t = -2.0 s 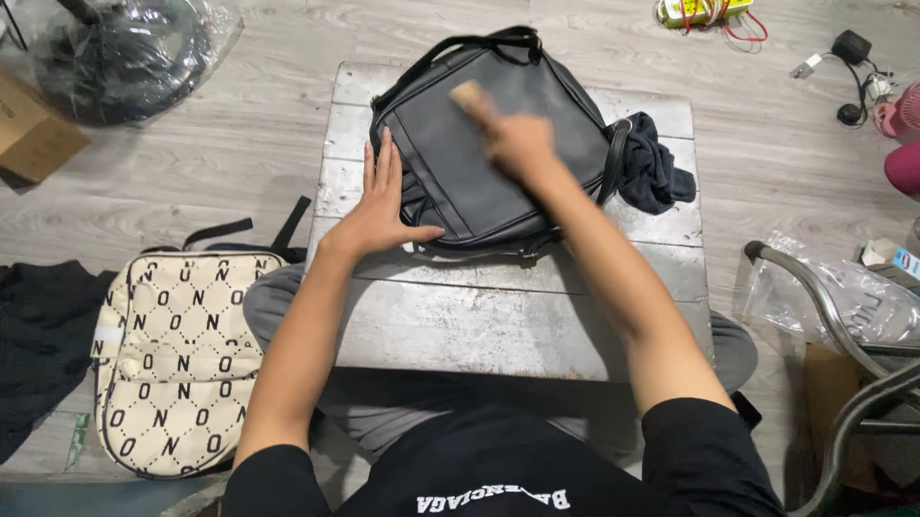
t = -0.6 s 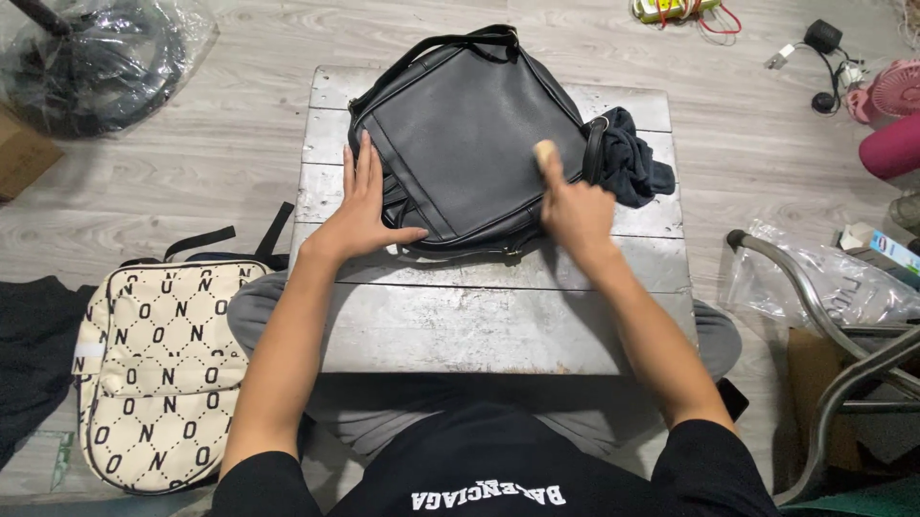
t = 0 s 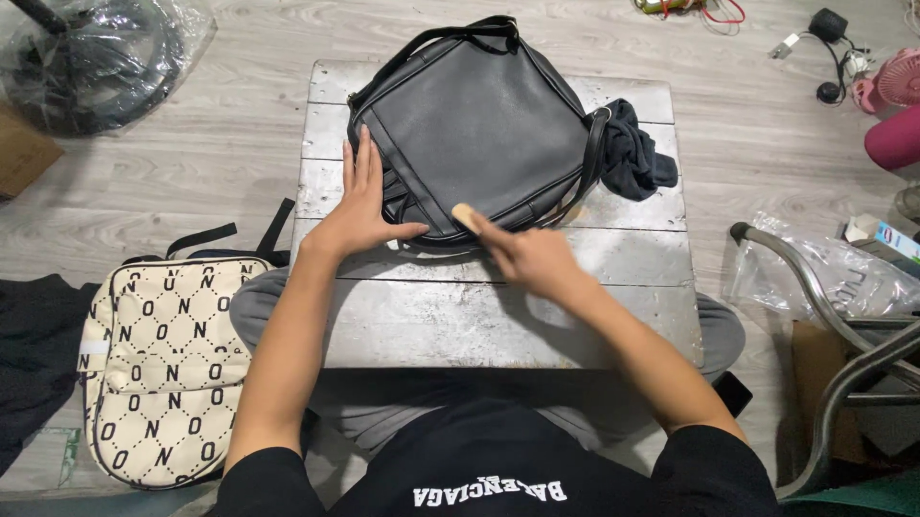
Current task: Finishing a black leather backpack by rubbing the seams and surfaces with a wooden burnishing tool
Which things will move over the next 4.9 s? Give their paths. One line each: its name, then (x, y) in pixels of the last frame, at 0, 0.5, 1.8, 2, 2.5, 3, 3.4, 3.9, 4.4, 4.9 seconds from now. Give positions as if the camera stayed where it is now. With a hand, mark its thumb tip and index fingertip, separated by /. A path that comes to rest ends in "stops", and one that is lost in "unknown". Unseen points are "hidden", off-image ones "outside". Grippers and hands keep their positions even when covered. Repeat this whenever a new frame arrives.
wooden burnishing tool: (469, 218) (509, 182) (532, 116) (414, 170) (408, 147) (379, 187) (389, 183) (453, 147) (399, 139) (371, 126)
left hand: (430, 237)/(376, 143) (430, 237)/(376, 144) (385, 170)/(346, 125) (370, 166)/(342, 132) (374, 162)/(347, 171) (361, 168)/(356, 188) (353, 166)/(351, 186) (376, 167)/(355, 203) (379, 177)/(355, 213) (377, 179)/(357, 217)
right hand: (491, 249)/(471, 220) (502, 213)/(524, 217) (544, 145)/(535, 111) (446, 202)/(420, 169) (432, 176)/(400, 140) (407, 215)/(380, 183) (420, 206)/(389, 179) (469, 175)/(453, 144) (417, 168)/(403, 138) (392, 153)/(374, 125)

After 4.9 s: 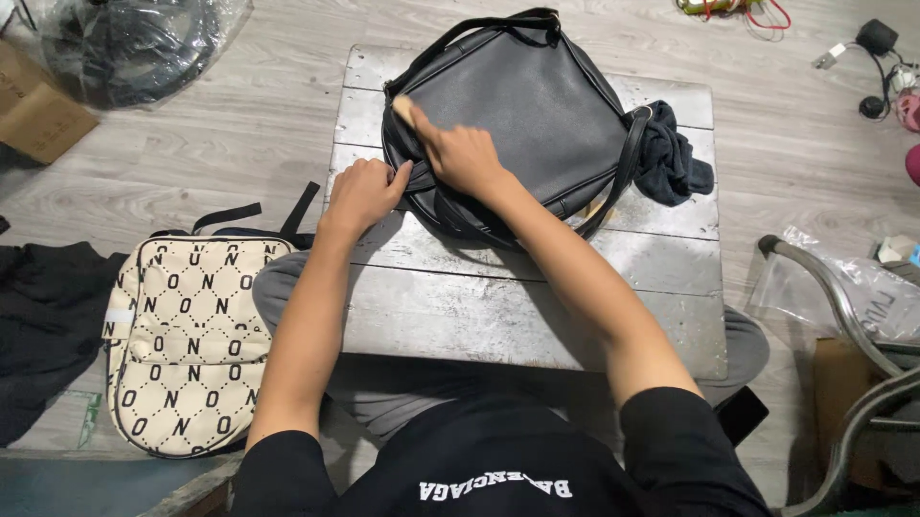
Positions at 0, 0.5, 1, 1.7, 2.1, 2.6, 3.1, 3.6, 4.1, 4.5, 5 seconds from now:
wooden burnishing tool: (407, 111) (463, 172) (483, 189) (607, 130) (561, 83) (517, 58) (492, 59) (409, 109) (484, 99) (489, 144) (486, 185)
left hand: (410, 165)/(387, 202) (413, 167)/(387, 203) (415, 164)/(387, 200) (417, 167)/(388, 201) (410, 166)/(372, 199) (411, 169)/(372, 196) (408, 170)/(370, 198) (412, 172)/(383, 205) (413, 171)/(384, 204) (416, 171)/(386, 203) (415, 147)/(398, 185)
right hand: (426, 140)/(410, 110) (485, 203)/(466, 173) (506, 222)/(484, 190) (611, 164)/(609, 125) (572, 125)/(568, 78) (532, 92)/(521, 48) (509, 95)/(492, 52) (438, 135)/(415, 107) (495, 131)/(479, 96) (506, 176)/(484, 141) (509, 213)/(477, 178)

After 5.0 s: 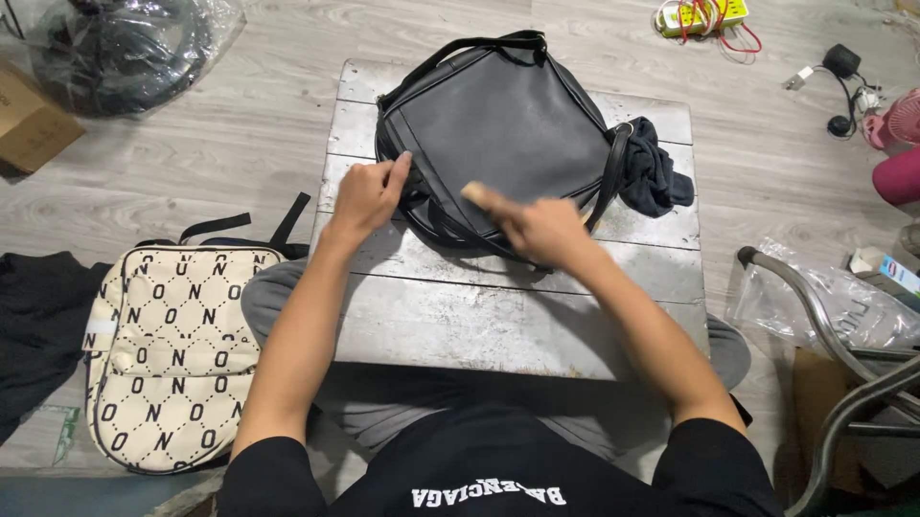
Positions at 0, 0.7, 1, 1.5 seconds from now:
wooden burnishing tool: (479, 197) (455, 205) (458, 214) (429, 218)
left hand: (410, 160)/(392, 196) (422, 174)/(440, 168) (423, 189)/(434, 180) (460, 196)/(450, 185)
right hand: (501, 224)/(469, 190) (476, 238)/(460, 214) (479, 243)/(469, 224) (452, 244)/(432, 214)

